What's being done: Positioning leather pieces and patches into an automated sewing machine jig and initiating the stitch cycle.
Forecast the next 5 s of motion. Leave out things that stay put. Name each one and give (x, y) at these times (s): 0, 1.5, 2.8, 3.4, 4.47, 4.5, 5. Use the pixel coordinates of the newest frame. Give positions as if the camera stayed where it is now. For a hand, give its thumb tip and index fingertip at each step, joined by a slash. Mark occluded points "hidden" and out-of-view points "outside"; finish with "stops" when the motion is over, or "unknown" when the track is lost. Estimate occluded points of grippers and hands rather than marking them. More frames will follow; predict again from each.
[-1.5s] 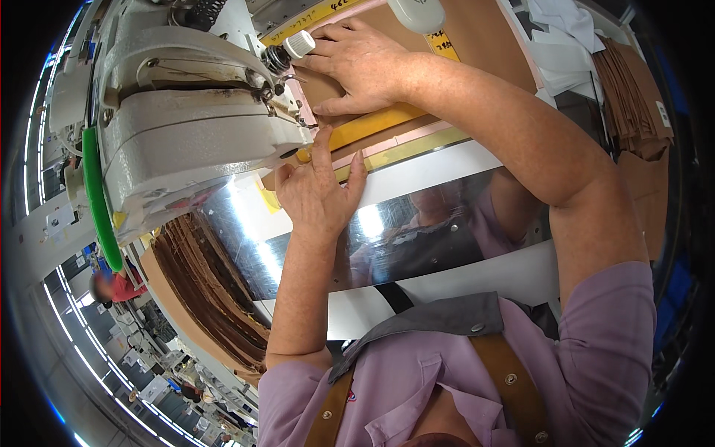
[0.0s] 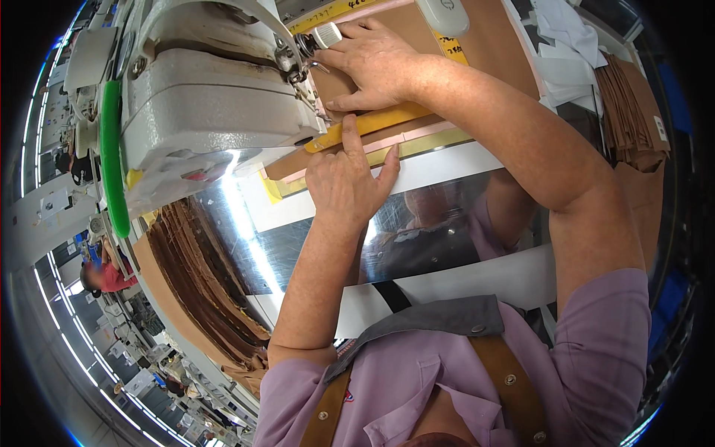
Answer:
brown panel with labelled pocket: (357, 84) (383, 135) (402, 142) (392, 143) (341, 160) (340, 160) (313, 169)
left hand: (390, 149)/(343, 117) (378, 227)/(356, 190) (376, 170)/(357, 130) (368, 170)/(354, 130) (313, 185)/(298, 147) (311, 186)/(296, 148) (294, 189)/(272, 156)
right hand: (331, 99)/(319, 51) (354, 142)/(340, 113) (424, 154)/(426, 103) (413, 158)/(416, 105) (378, 173)/(377, 120) (377, 174)/(375, 120) (353, 181)/(350, 129)

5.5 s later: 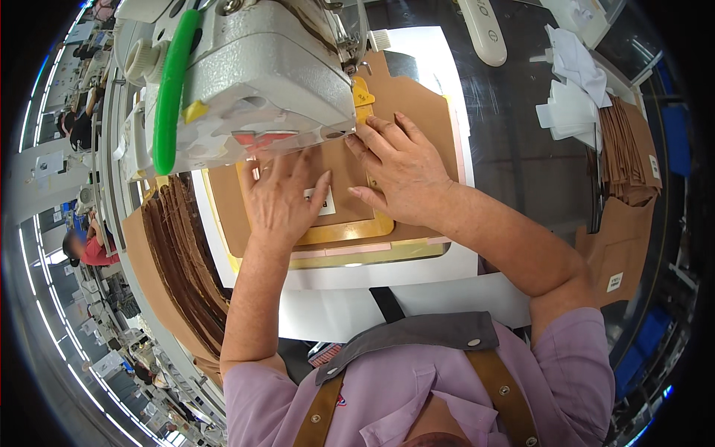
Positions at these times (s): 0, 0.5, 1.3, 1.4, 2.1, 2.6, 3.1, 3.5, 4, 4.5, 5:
brown panel with labelled pocket: (315, 168) (316, 171) (323, 174) (324, 173) (321, 162) (317, 145) (328, 136) (377, 98) (315, 120) (298, 107) (374, 65)
left hand: (320, 174)/(305, 138) (348, 165)/(345, 134) (357, 181)/(355, 139) (358, 182)/(356, 138) (356, 173)/(356, 144) (348, 175)/(352, 142) (342, 177)/(346, 145) (344, 147)/(328, 126) (342, 188)/(321, 150) (339, 292)/(314, 265) (279, 233)/(258, 209)
right hand: (355, 189)/(355, 138) (397, 140)/(407, 95) (420, 103)/(433, 98) (422, 102)/(433, 93) (384, 216)/(381, 206) (380, 191)/(374, 178) (381, 168)/(370, 145) (377, 146)/(366, 121) (380, 153)/(367, 116) (423, 143)/(422, 100) (476, 108)/(504, 77)

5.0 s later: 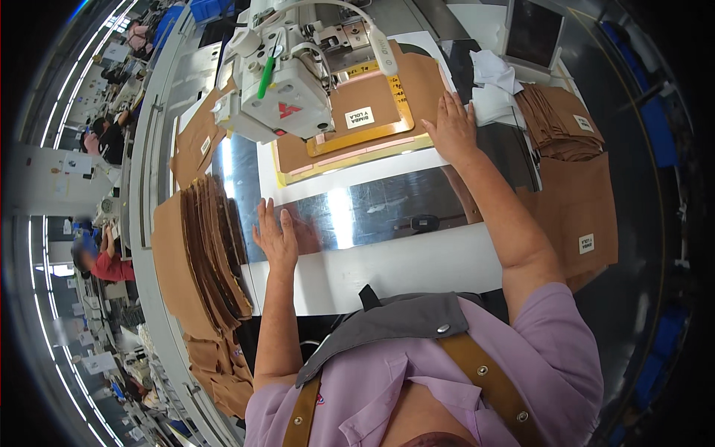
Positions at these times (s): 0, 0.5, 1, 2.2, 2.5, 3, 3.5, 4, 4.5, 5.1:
brown panel with labelled pocket: (356, 105) (372, 105) (370, 169) (367, 178) (362, 178) (523, 185) (575, 222) stops
left hand: (284, 213)/(271, 201) (312, 158)/(303, 152) (304, 242)/(285, 227) (298, 239)/(275, 225) (296, 240)/(290, 232) (441, 245)/(436, 228) (470, 266)/(473, 256) (372, 268)/(370, 260) (338, 277)/(335, 270) (336, 255)/(337, 248)
right hand: (423, 121)/(441, 96) (432, 117)/(440, 116) (461, 188)/(477, 166) (448, 184)/(471, 166) (437, 182)/(449, 170) (609, 188)/(609, 181) (618, 248)/(627, 248) (478, 125)/(484, 116) (481, 105)/(480, 105) (490, 104)/(491, 105)

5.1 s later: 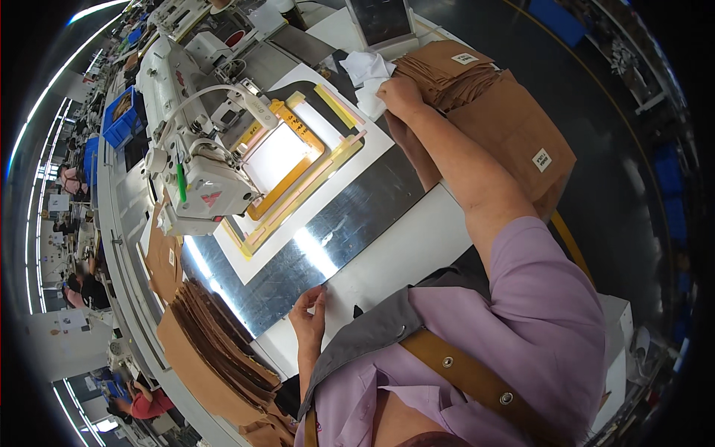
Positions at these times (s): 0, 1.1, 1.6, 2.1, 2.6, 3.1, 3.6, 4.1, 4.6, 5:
thin white backing strip: (373, 98) (300, 210) (302, 199) (306, 191) (310, 195) (309, 196) (307, 193) (298, 193) stops
left hand: (321, 295)/(319, 289) (293, 227)/(293, 219) (278, 228)/(264, 224) (310, 224)/(277, 205) (308, 220)/(276, 207) (308, 218)/(279, 206) (308, 215)/(281, 203) (283, 235)/(253, 231) (221, 375)/(217, 374) (202, 377)/(203, 378)
right hand: (383, 96)/(385, 96) (314, 222)/(304, 211) (341, 177)/(324, 170) (324, 199)/(319, 170) (320, 190)/(328, 159) (321, 188)/(321, 156) (316, 189)/(318, 153) (331, 153)/(349, 115) (350, 149)/(350, 125) (357, 177)/(351, 158)

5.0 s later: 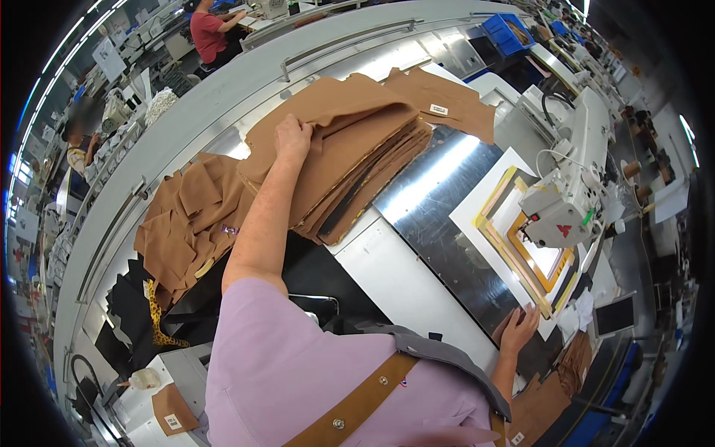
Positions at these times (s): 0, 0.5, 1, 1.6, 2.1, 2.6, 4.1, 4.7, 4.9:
plain brown panel: (318, 121) (478, 272) (464, 308) (455, 320) (481, 322) (478, 315) (492, 272) (500, 265) (506, 263)
left hand: (311, 126)/(306, 126) (466, 312)/(467, 306) (451, 277)/(461, 250) (447, 279)/(458, 270) (488, 259)/(489, 245) (483, 247)/(485, 238) (484, 192)/(490, 183) (465, 180)/(469, 171) (469, 183)/(474, 174)
right hand: (517, 312)/(529, 305) (512, 325)/(517, 318) (510, 287)/(519, 278) (501, 294)/(501, 289) (529, 331)/(530, 331) (532, 312)/(535, 317) (559, 267)/(560, 271) (555, 280)/(558, 282) (562, 274)/(565, 274)

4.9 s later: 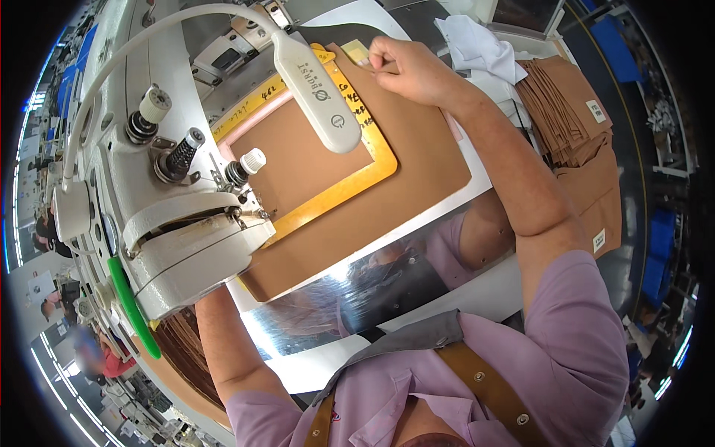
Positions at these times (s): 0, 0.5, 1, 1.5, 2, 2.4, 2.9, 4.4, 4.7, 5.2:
plain brown panel: (330, 173) (318, 150) (308, 144) (309, 155) (304, 145) stops
left hand: (204, 237)/(193, 227) (212, 220)/(203, 212) (255, 245)/(242, 226) (278, 276)/(245, 257) (284, 266)/(243, 252) (289, 262)/(245, 243) (277, 261)/(236, 244) (272, 267)/(243, 248) (269, 272)/(246, 252) (266, 267)/(238, 246)
right hand: (377, 77)/(380, 69) (399, 77)/(389, 50) unknown

